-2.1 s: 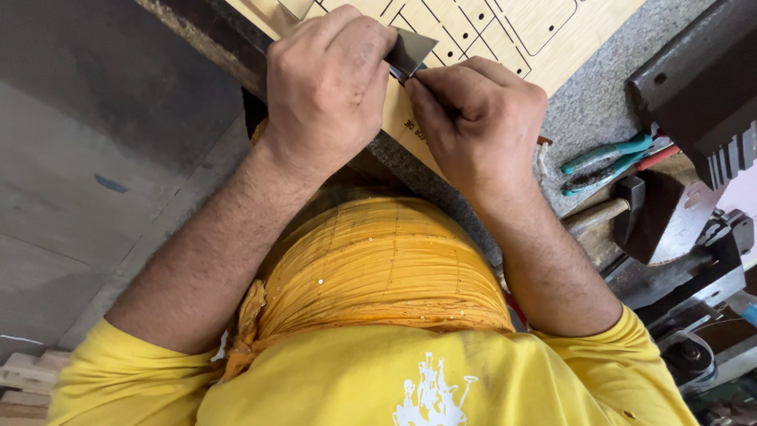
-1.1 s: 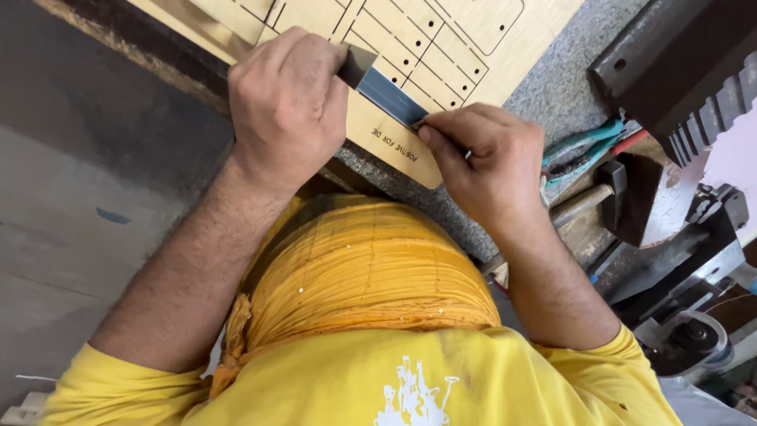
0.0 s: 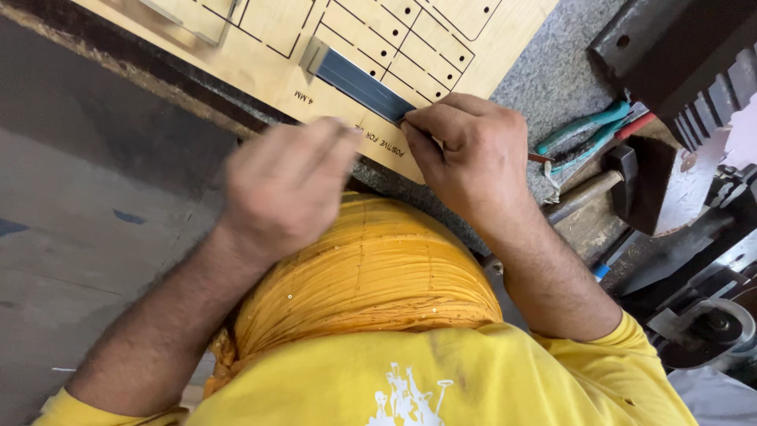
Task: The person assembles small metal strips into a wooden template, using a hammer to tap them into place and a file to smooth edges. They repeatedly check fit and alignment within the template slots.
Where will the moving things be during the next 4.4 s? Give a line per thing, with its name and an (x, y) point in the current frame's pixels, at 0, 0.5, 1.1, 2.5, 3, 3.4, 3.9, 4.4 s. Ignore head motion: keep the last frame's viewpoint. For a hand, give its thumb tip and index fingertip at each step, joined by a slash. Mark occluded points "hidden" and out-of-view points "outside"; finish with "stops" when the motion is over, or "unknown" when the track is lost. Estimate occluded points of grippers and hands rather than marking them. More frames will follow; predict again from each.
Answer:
short bent blue steel strip: (349, 80) (340, 74) (348, 81) (361, 77) stops
thin reddish scriber tool: (467, 140) (465, 138) (448, 101) (468, 151) (472, 143) (475, 141) (475, 146) (484, 140)
left hand: (346, 138)/(353, 122) (360, 152)/(372, 132) (357, 150)/(376, 117) (393, 156)/(391, 110) (396, 154)/(394, 110) (396, 155)/(392, 110) (395, 151)/(393, 106) (392, 146)/(392, 107)
right hand: (406, 125)/(411, 120) (409, 111)/(420, 117) (440, 115)/(450, 100) (421, 128)/(427, 116) (418, 122)/(425, 119) (426, 115)/(434, 117) (422, 119)/(427, 117) (415, 127)/(425, 138)

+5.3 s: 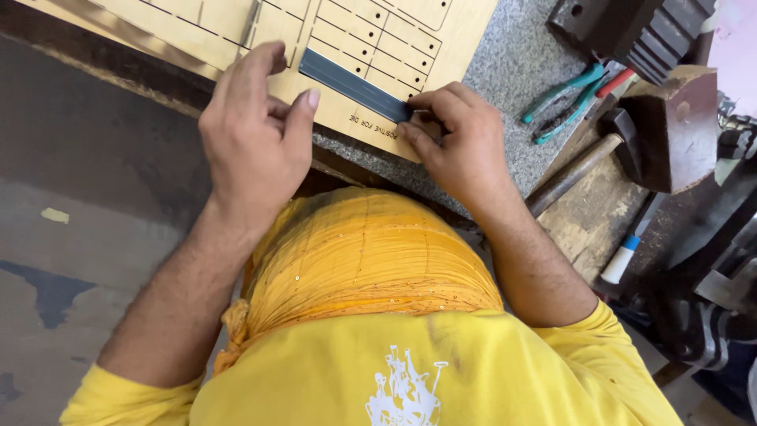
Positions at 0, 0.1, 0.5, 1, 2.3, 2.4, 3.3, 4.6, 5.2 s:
short bent blue steel strip: (343, 80) (346, 83) (347, 92) (335, 98) outside outside outside hidden hidden
thin reddish scriber tool: (423, 118) (422, 120) (423, 122) (427, 131) (410, 66) (410, 64) (481, 119) hidden hidden
left hand: (309, 94)/(282, 55) (318, 75)/(294, 40) (316, 56)/(307, 42) (322, 20)/(303, 7) outside outside outside (571, 55)/(578, 24) (702, 129)/(702, 110)
right hand: (401, 126)/(413, 108) (400, 130)/(413, 109) (400, 132)/(411, 110) (408, 124)/(410, 112) (400, 45)/(418, 30) (398, 44)/(418, 27) (465, 94)/(496, 76) outside outside

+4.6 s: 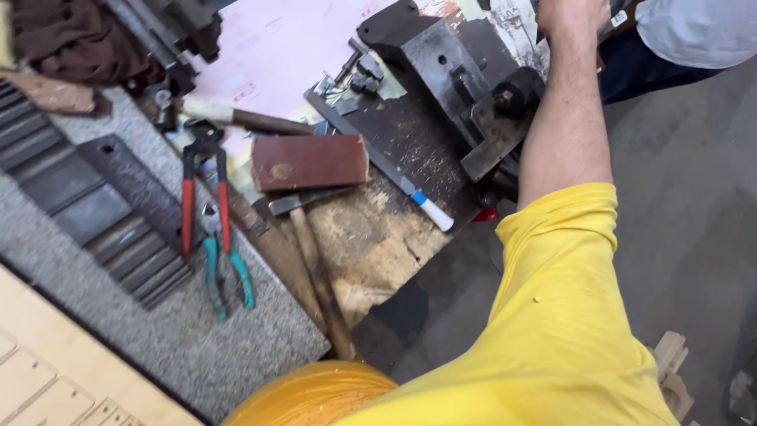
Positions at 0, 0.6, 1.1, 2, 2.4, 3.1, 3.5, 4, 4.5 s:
left hand: (211, 316)/(198, 293) (377, 168)/(368, 151) outside outside outside outside/(120, 413) (124, 421)/(122, 420) outside outside
right hand: (545, 2)/outside (546, 5)/outside (433, 154)/(407, 150) (85, 405)/(62, 407) (124, 425)/(128, 415) outside outside outside outside/(156, 423)

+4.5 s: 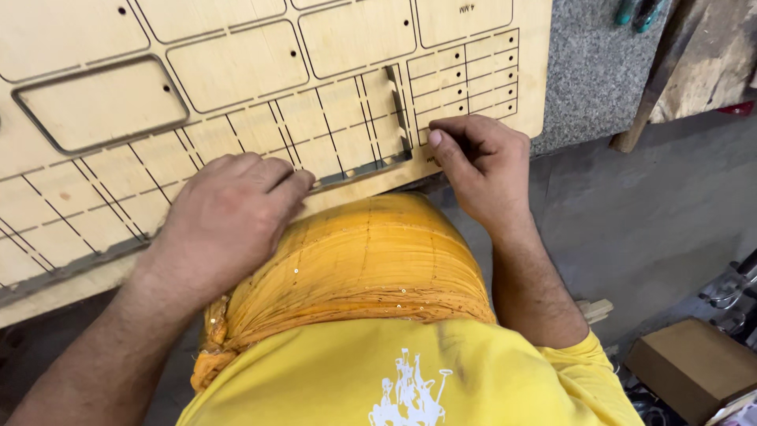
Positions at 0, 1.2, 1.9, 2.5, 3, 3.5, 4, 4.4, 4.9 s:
long notched L-shaped steel strip: (130, 246) (157, 220) (254, 190) (259, 187) (262, 180) (265, 187) (261, 186) (162, 211) (158, 147)
left hand: (298, 210)/(306, 176) (321, 191)/(332, 166) (410, 53)/(419, 53) (431, 38)/(427, 53) (421, 39)/(419, 49) (420, 43)/(423, 51) (418, 47)/(437, 33) (324, 181)/(315, 163) (301, 107)/(315, 111)
right hand: (436, 132)/(438, 124) (428, 134)/(426, 130) (425, 134)/(429, 131) (430, 127)/(430, 123) (431, 129)/(432, 128) (431, 130)/(433, 128) (433, 127)/(435, 126) (432, 114)/(433, 115) (419, 87)/(418, 94)

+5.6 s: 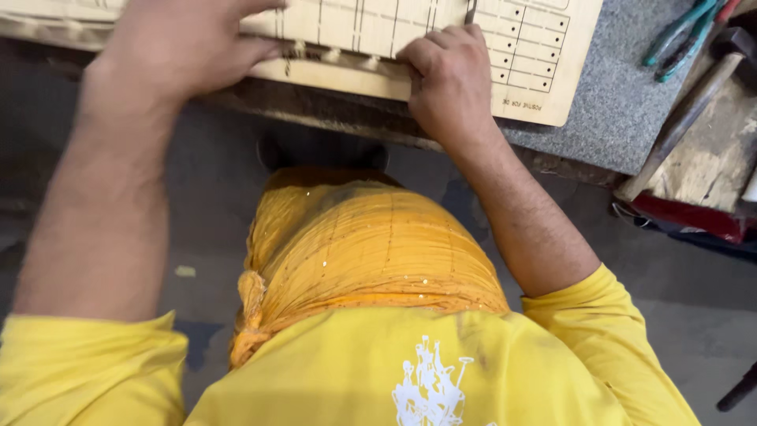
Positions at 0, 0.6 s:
left hand: (279, 44)/(277, 3) (214, 49)/(250, 37)
right hand: (411, 53)/(408, 61) (445, 66)/(441, 65)

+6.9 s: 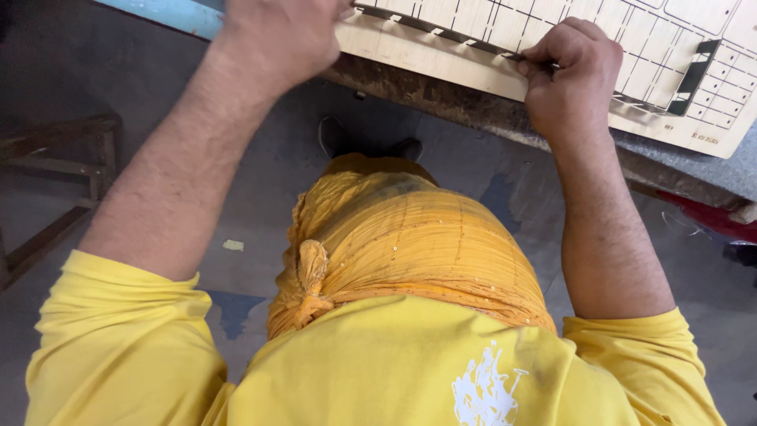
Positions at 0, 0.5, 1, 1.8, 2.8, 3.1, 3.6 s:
long notched L-shaped steel strip: (455, 37) (460, 37) (522, 61) (512, 67) (516, 69) (432, 58) (477, 64)
right hand: (532, 59)/(537, 69) (534, 61)/(541, 69) (414, 35)/(432, 23) (391, 21)/(411, 26) (716, 111)/(715, 108) (685, 77)/(675, 83) (663, 79)/(652, 79)

